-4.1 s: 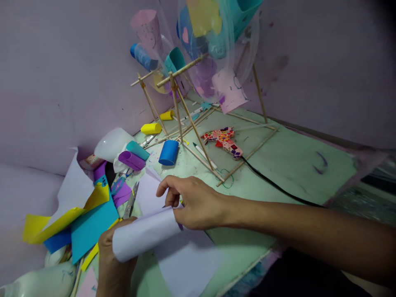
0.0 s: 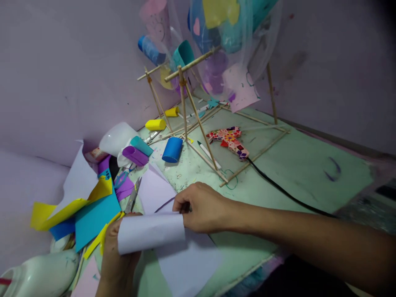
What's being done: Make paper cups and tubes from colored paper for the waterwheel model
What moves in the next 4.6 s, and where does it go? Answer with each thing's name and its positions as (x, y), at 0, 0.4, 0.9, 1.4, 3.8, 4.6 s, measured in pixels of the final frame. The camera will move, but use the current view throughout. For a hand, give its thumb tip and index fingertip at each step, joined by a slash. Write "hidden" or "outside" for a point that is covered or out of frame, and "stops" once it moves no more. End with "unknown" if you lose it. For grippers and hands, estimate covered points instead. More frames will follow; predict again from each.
rolled lavender paper tube: (152, 232) (153, 218) (148, 225) (154, 237) (149, 227) (147, 222)
left hand: (140, 221)/(141, 218) (95, 232)/(130, 222) (114, 254)/(129, 220) (129, 232)/(132, 229) (139, 214)/(138, 210) (136, 215)/(133, 211)
right hand: (184, 221)/(173, 221) (181, 212)/(172, 215) (164, 223)/(167, 222) (180, 222)/(175, 226) (175, 227)/(171, 224) (167, 240)/(167, 220)

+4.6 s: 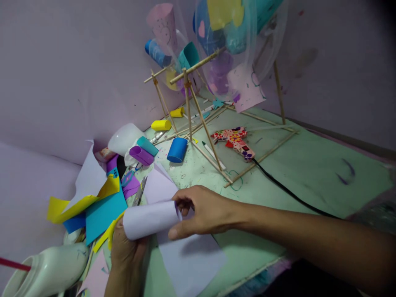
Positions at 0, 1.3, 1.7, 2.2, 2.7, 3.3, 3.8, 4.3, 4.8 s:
rolled lavender paper tube: (152, 219) (149, 222) (163, 229) (166, 227) (161, 211) (166, 217) (169, 218) (173, 204) (160, 195)
left hand: (141, 212)/(138, 209) (135, 215)/(133, 211) (142, 225)/(150, 235) (159, 227)/(165, 240) (156, 233)/(152, 203) (163, 220)/(166, 223) (166, 222)/(170, 225) (180, 220)/(182, 227) (156, 211)/(162, 213)
right hand: (171, 237)/(172, 218) (171, 187)/(174, 194) (172, 248)/(156, 205) (167, 237)/(161, 231) (165, 218)/(165, 211) (163, 210)/(168, 207) (166, 213)/(167, 209) (169, 196)/(170, 191) (167, 210)/(172, 201)

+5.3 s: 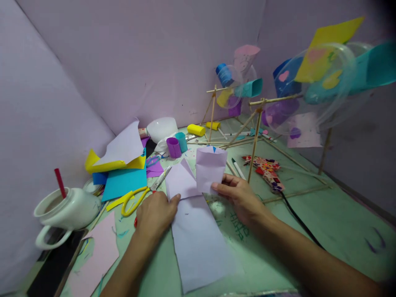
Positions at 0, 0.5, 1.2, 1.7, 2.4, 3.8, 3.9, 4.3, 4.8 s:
rolled lavender paper tube: (210, 170) (209, 172) (206, 175) (202, 179) (193, 188) (184, 186) stops
flat lavender paper sheets: (194, 221) (205, 213) (130, 150) (109, 152) (115, 154) stops
left hand: (177, 196)/(169, 211) (180, 196)/(176, 205) (116, 147)/(111, 156) (140, 134)/(126, 126) (170, 181)/(172, 194) (180, 189)/(174, 191) (180, 189)/(172, 194) (183, 190)/(179, 188) (183, 190)/(179, 188)
right hand: (211, 186)/(211, 181) (209, 188)/(210, 183) (210, 190)/(209, 186) (208, 192)/(206, 188) (217, 192)/(205, 193) (209, 189)/(205, 185) (209, 190)/(205, 186) (209, 194)/(208, 186) (212, 193)/(209, 188)

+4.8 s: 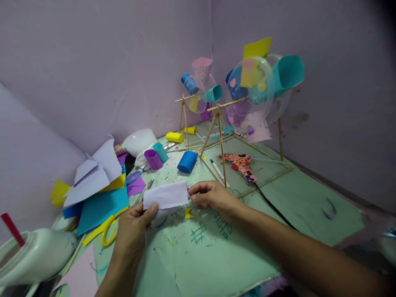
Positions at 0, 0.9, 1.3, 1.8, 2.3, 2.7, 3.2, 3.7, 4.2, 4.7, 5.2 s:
rolled lavender paper tube: (166, 198) (167, 197) (166, 197) (174, 205) (176, 205) (168, 205) (179, 208) (177, 206) (177, 204) (174, 194) (174, 192)
left hand: (161, 204)/(159, 202) (165, 205)/(163, 205) (161, 203)/(159, 204) (167, 209)/(162, 211) (168, 210)/(165, 214) (161, 209)/(157, 213) (168, 214)/(167, 212) (165, 209)/(163, 210) (161, 208)/(159, 210) (164, 207)/(161, 212) (167, 205)/(163, 213)
right hand: (191, 200)/(188, 195) (187, 199)/(185, 191) (190, 189)/(187, 188) (194, 202)/(178, 184) (193, 198)/(181, 190) (196, 179)/(191, 172) (183, 218)/(180, 188) (185, 221)/(188, 197) (186, 207)/(191, 204) (187, 206)/(185, 173) (192, 188)/(202, 161)

